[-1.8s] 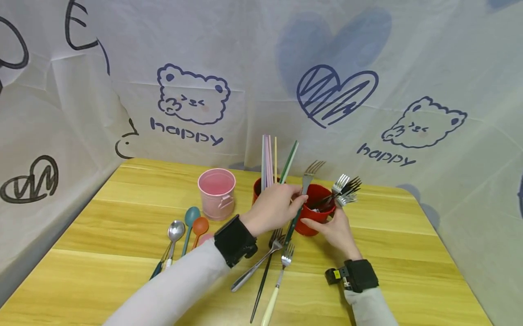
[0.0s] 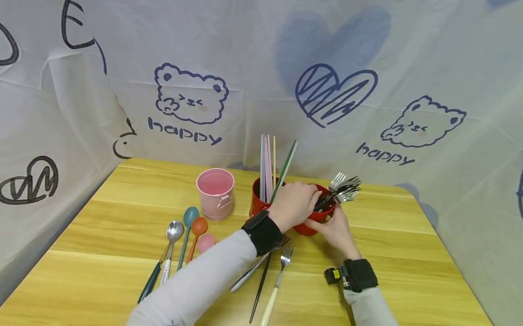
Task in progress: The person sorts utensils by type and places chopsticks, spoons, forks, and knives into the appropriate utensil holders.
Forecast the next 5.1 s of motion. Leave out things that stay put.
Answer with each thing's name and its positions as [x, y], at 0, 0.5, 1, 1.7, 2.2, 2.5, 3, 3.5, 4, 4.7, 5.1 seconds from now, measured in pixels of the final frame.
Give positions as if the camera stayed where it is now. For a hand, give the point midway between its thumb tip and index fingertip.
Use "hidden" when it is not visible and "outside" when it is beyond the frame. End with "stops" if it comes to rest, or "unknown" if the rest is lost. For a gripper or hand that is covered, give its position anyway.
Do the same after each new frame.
all-silver fork: [258, 264] [258, 264] [258, 264] [259, 263] [259, 263] [260, 262] [259, 265] [260, 262] [266, 256] [281, 237] [289, 223]
left hand: [312, 194] [306, 208] [281, 227] [265, 250] [265, 254] [266, 254] [264, 253] [266, 252] [274, 246] [287, 228] [293, 216]

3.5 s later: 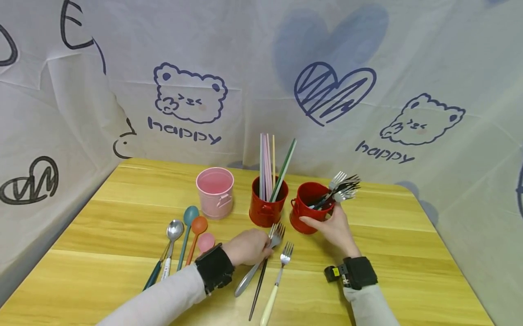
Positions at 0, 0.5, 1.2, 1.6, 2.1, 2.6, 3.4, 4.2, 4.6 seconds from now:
all-silver fork: [260, 260] [266, 254] [281, 236] [288, 222] [303, 195] [315, 177] [329, 189] [329, 189] hidden
left hand: [266, 251] [273, 245] [286, 227] [292, 214] [308, 188] [318, 176] [311, 188] [293, 207] [287, 215]

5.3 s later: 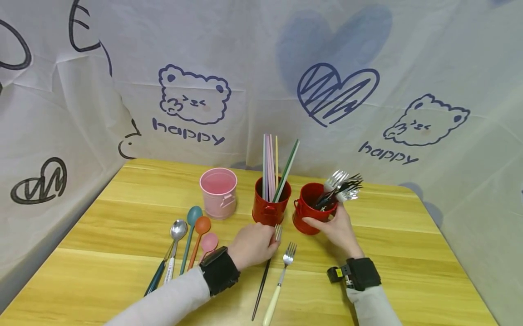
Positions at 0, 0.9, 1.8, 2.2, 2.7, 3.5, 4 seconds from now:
black fork: [266, 273] [266, 271] [265, 272] [266, 269] [269, 265] [276, 254] [284, 244]
left hand: [272, 241] [269, 250] [269, 251] [271, 248] [275, 246] [282, 237] [290, 226]

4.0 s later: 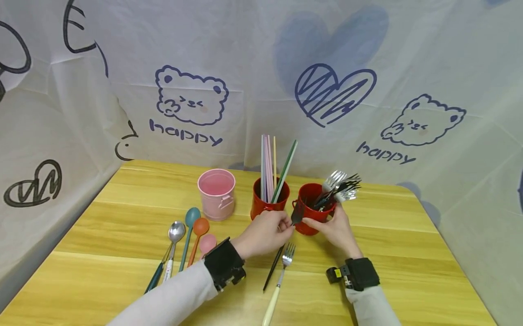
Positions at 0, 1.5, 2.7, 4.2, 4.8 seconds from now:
black fork: [283, 244] [320, 175] [332, 191] stops
left hand: [289, 226] [322, 167] [298, 208] [277, 269] [279, 269]

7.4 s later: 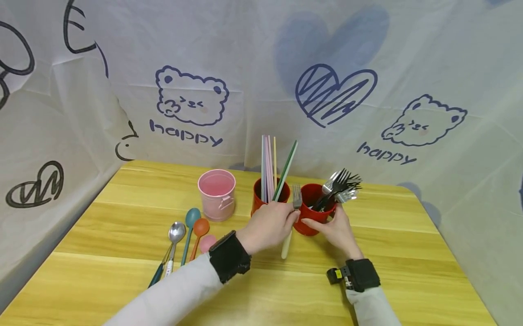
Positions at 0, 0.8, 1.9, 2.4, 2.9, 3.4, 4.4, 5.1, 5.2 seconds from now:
fork with cream handle: [291, 223] [304, 182] [309, 183] [314, 188] stops
left hand: [292, 216] [306, 181] [311, 179] [300, 180] [275, 194] [243, 212] [184, 242] [164, 250] [165, 250]
right hand: [309, 204] [309, 204] [310, 204] [310, 203] [309, 204] [312, 211] [271, 235] [224, 215] [222, 210]

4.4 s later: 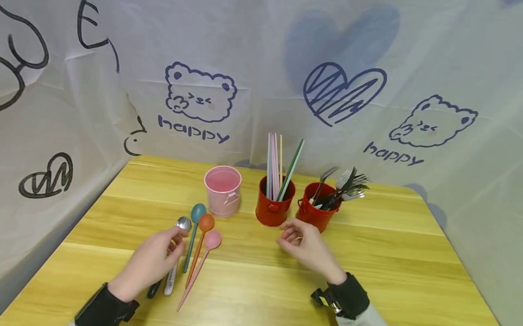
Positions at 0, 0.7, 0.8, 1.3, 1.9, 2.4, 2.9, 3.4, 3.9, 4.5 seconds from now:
left hand: [190, 236] [171, 244] [172, 244] [178, 250] [183, 249] [182, 250] [182, 251] [181, 252] [180, 251] [181, 245]
right hand: [276, 233] [230, 211] [228, 207] [227, 193] [223, 180] [223, 178] [221, 182] stops

